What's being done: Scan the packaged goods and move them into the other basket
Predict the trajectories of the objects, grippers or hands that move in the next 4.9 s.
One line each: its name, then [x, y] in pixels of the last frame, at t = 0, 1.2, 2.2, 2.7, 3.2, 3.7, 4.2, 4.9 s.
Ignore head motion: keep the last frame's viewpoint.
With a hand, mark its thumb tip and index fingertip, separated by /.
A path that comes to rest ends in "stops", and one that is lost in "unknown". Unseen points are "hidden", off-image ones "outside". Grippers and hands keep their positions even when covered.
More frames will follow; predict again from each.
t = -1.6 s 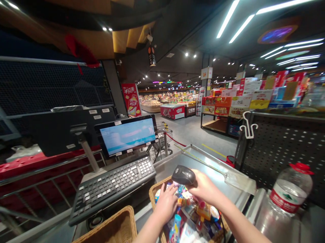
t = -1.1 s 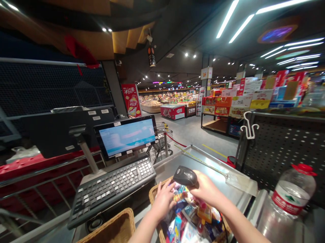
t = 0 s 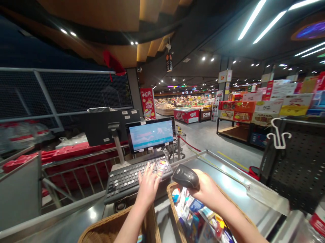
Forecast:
black handheld barcode scanner: [186, 177] [146, 215] [163, 211] [205, 180] [218, 173] [218, 171] [208, 168] [183, 179]
small orange and white candy pack: [161, 168] [123, 223] hidden hidden hidden hidden hidden hidden
light blue and green candy tube: hidden hidden hidden hidden [201, 183] [199, 180] [184, 171] [153, 175]
left hand: [159, 177]/[161, 177] [117, 236]/[118, 242] [140, 238]/[143, 233] [191, 196]/[192, 186] [199, 188]/[198, 179] [194, 185]/[195, 183] [175, 178]/[177, 176] [144, 184]/[146, 182]
right hand: [192, 188]/[184, 175] [155, 228]/[147, 223] [174, 225]/[168, 221] [212, 193]/[206, 187] [225, 184]/[220, 178] [223, 182]/[218, 175] [213, 178]/[207, 170] [189, 191]/[182, 177]

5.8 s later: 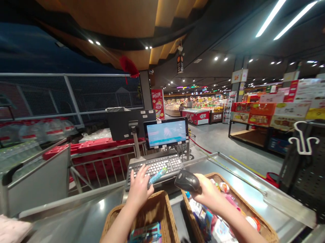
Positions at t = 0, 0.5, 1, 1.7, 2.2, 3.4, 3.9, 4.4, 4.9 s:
black handheld barcode scanner: [187, 182] [173, 194] [164, 206] [177, 201] [218, 182] [222, 175] [209, 174] [198, 181] [191, 184]
light blue and green candy tube: [157, 176] [147, 198] [142, 227] hidden hidden hidden hidden hidden hidden
dark blue gum pack: hidden hidden hidden hidden hidden [197, 183] [183, 165] [170, 166] [162, 170]
left hand: [149, 185]/[150, 184] [136, 209]/[139, 207] [130, 240]/[133, 237] [153, 242]/[154, 231] [208, 206]/[202, 195] [194, 187]/[190, 184] [179, 171]/[177, 168] [166, 171]/[163, 168] [158, 176]/[155, 173]
right hand: [195, 192]/[186, 182] [182, 205]/[173, 197] [174, 218]/[169, 215] [187, 214]/[182, 209] [227, 195]/[220, 188] [230, 186]/[224, 180] [218, 185]/[208, 170] [206, 192]/[195, 177] [201, 197]/[187, 181]

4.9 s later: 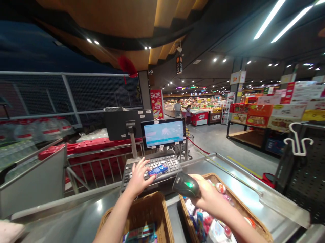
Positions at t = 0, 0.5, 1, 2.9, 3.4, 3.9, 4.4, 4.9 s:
black handheld barcode scanner: [186, 185] [178, 190] [168, 196] [199, 189] [217, 185] [219, 180] [217, 177] [209, 176]
dark blue gum pack: [158, 170] [149, 178] [142, 191] hidden hidden hidden hidden hidden
white candy stick pack with purple end: hidden hidden hidden hidden hidden hidden [195, 179] [185, 169]
left hand: [154, 176]/[151, 174] [145, 183]/[142, 180] [135, 198]/[133, 195] [183, 204]/[186, 199] unknown
right hand: [195, 198]/[182, 182] [186, 201]/[175, 187] [178, 207]/[167, 196] [207, 203]/[197, 193] [225, 196]/[213, 183] [226, 192]/[215, 178] [224, 190]/[214, 174] [216, 188]/[207, 173]

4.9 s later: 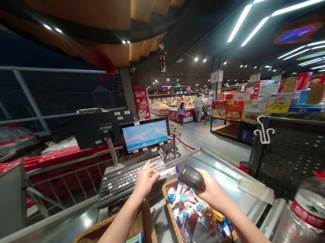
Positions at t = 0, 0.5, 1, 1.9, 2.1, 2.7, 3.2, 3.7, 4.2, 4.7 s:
black handheld barcode scanner: [191, 177] [177, 183] [168, 189] [150, 202] [144, 207] [130, 230] [136, 228] [180, 186] [196, 177] [197, 176]
white candy stick pack with purple end: [168, 172] [154, 170] [144, 175] [125, 196] [120, 207] outside outside hidden hidden hidden
left hand: [158, 175]/[158, 180] [143, 175]/[144, 181] [132, 180]/[132, 187] [112, 204]/[113, 210] [106, 215]/[107, 223] outside outside [169, 200]/[171, 200] [181, 199]/[181, 194] [184, 200]/[183, 191]
right hand: [198, 189]/[189, 175] [186, 196]/[176, 185] [176, 201]/[166, 190] [160, 214]/[148, 203] [155, 219]/[143, 213] [141, 241]/[130, 237] [147, 240]/[138, 237] [187, 199]/[178, 187] [203, 188]/[195, 179] [205, 187]/[196, 175]

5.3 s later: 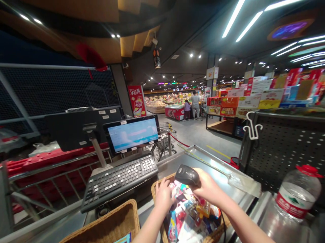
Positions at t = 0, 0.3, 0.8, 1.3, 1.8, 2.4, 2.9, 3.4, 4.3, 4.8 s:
black handheld barcode scanner: [187, 175] [187, 174] [177, 176] [172, 180] [156, 189] [127, 215] outside outside [192, 178] [192, 175]
white candy stick pack with purple end: [172, 187] [170, 170] [159, 162] [155, 165] [140, 180] [111, 232] hidden hidden hidden hidden
left hand: [175, 199]/[173, 195] [168, 180]/[165, 178] [150, 172]/[152, 170] [145, 175]/[148, 174] [127, 193]/[130, 191] outside outside outside unknown
right hand: [194, 186]/[186, 173] [194, 184]/[186, 170] [183, 187]/[176, 175] [179, 191]/[171, 176] [165, 200]/[155, 188] [136, 227]/[127, 223] outside outside [197, 191]/[189, 175] [198, 187]/[189, 172]

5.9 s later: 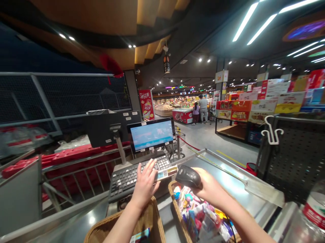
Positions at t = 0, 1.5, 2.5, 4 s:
black handheld barcode scanner: [188, 177] [157, 199] hidden [218, 177]
white and yellow candy stick pack with barcode: [167, 173] [133, 199] outside hidden
left hand: [157, 180]/[159, 175] [120, 212]/[122, 206] outside [207, 206]/[208, 209]
right hand: [194, 188]/[186, 173] [166, 209]/[157, 206] unknown

